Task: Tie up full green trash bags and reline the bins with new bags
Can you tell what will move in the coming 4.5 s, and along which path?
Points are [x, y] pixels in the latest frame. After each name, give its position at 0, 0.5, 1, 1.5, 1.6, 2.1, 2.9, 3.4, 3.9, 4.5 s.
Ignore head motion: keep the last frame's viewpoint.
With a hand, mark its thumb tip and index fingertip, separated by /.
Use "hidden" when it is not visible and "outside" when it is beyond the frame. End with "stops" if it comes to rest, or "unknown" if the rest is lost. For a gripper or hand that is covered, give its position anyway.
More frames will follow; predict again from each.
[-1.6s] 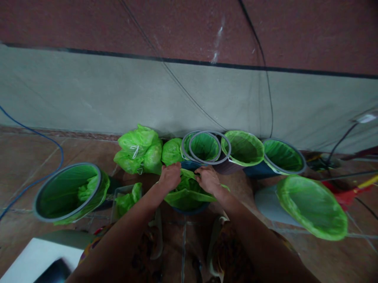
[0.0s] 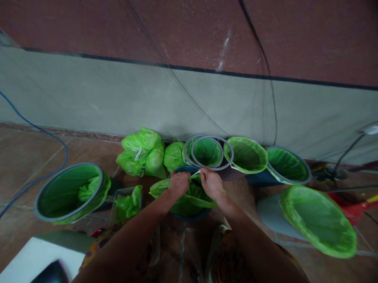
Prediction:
full green drawstring trash bag: [189, 197] [189, 194] [188, 191] [191, 187] [190, 187] [192, 191] [189, 194] [192, 192] [191, 199] [191, 200]
left hand: [189, 180]/[189, 181] [197, 193]/[198, 189] [181, 197]/[182, 196] [183, 192]/[188, 194] [182, 192]/[188, 194] [180, 177]/[189, 168] [188, 171]/[195, 179] [205, 192]/[204, 188] [201, 176]/[201, 189] [194, 184]/[198, 180]
right hand: [201, 172]/[198, 175] [206, 165]/[202, 163] [203, 171]/[196, 168] [201, 195]/[192, 189] [200, 199]/[192, 190] [206, 166]/[203, 167] [214, 164]/[214, 162] [210, 177]/[206, 177] [206, 184]/[204, 188] [208, 182]/[194, 175]

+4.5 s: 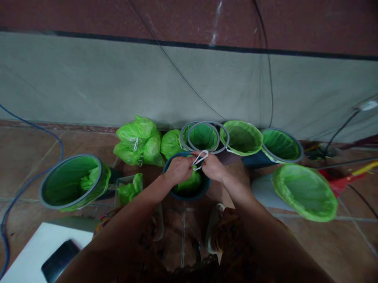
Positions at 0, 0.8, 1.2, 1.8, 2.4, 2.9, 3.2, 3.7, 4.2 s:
left hand: [190, 167]/[194, 163] [193, 161]/[192, 164] [188, 162]/[186, 166] [193, 153]/[190, 161] [199, 163]/[199, 165] [195, 159]/[195, 161] [194, 162]/[192, 160] [195, 164]/[196, 161] [194, 163]/[197, 158]
right hand: [203, 164]/[190, 158] [197, 161]/[194, 165] [209, 160]/[205, 160] [206, 157]/[205, 163] [200, 148]/[196, 158] [199, 152]/[196, 158] [197, 154]/[195, 159] [199, 167]/[193, 165] [197, 163]/[193, 165]

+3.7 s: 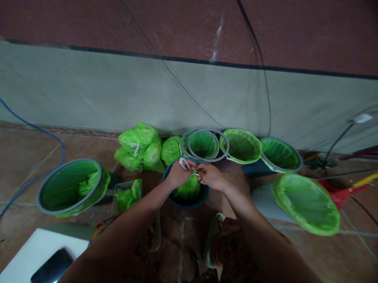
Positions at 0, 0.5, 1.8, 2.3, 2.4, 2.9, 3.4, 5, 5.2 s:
full green drawstring trash bag: [188, 186] [189, 189] [190, 188] [188, 188] [187, 188] [190, 187] [190, 189] [159, 142] [159, 142]
empty green trash bag: [129, 197] [129, 197] [129, 197] [129, 197] [129, 197] [129, 197] [129, 197] [124, 204] [126, 205]
left hand: [195, 172]/[196, 168] [194, 170]/[197, 165] [190, 182]/[190, 183] [192, 167]/[195, 173] [191, 164]/[193, 167] [187, 167]/[190, 164] [185, 158]/[185, 152] [169, 154]/[172, 147] [167, 154]/[172, 147]
right hand: [199, 175]/[193, 173] [196, 170]/[193, 172] [195, 171]/[192, 172] [191, 182]/[187, 171] [191, 176]/[190, 175] [193, 163]/[195, 162] [186, 172]/[183, 165] [135, 189]/[135, 183] [139, 189]/[138, 190]

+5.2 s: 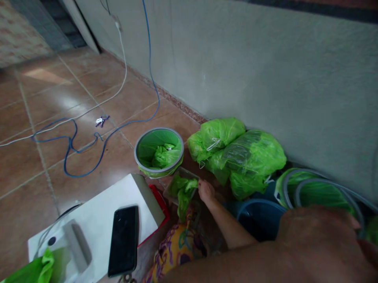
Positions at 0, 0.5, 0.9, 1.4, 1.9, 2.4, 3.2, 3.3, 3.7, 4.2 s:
empty green trash bag: [184, 193] [204, 193] [261, 221] hidden hidden hidden hidden hidden hidden hidden
left hand: outside/[368, 227] outside/[370, 226] outside outside outside [325, 223]/[341, 210] [362, 263]/outside [374, 260]/outside outside outside
right hand: [200, 186]/[197, 185] [231, 183]/[230, 185] unknown

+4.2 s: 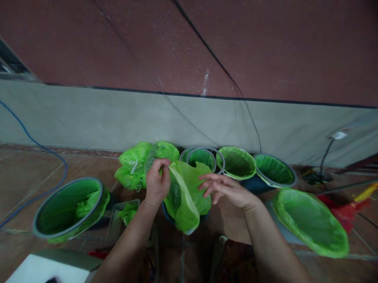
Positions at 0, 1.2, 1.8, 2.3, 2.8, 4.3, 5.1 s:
empty green trash bag: [187, 193] [193, 189] [203, 188] [211, 184] [213, 185] [206, 183] [199, 170]
left hand: [166, 167]/[169, 166] [181, 169]/[181, 166] [189, 182]/[191, 185] [169, 176]/[171, 178] [165, 172]/[167, 167] [151, 172]/[151, 163] [175, 162]/[174, 162]
right hand: [211, 185]/[199, 178] [204, 171]/[201, 163] [229, 160]/[227, 163] [269, 158]/[271, 165] unknown

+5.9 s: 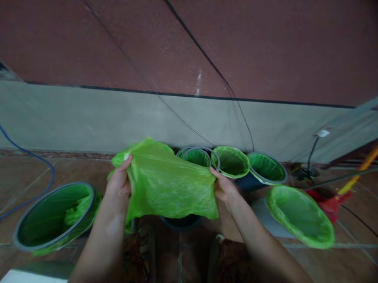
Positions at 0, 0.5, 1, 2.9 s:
empty green trash bag: [169, 182] [179, 181] [176, 180] [186, 195]
left hand: [136, 157]/[139, 155] [137, 158]/[134, 159] [139, 161]/[136, 161] [188, 219]/[189, 220]
right hand: [207, 170]/[203, 172] [231, 165]/[234, 162] [226, 165]/[215, 169] [198, 200]/[192, 198]

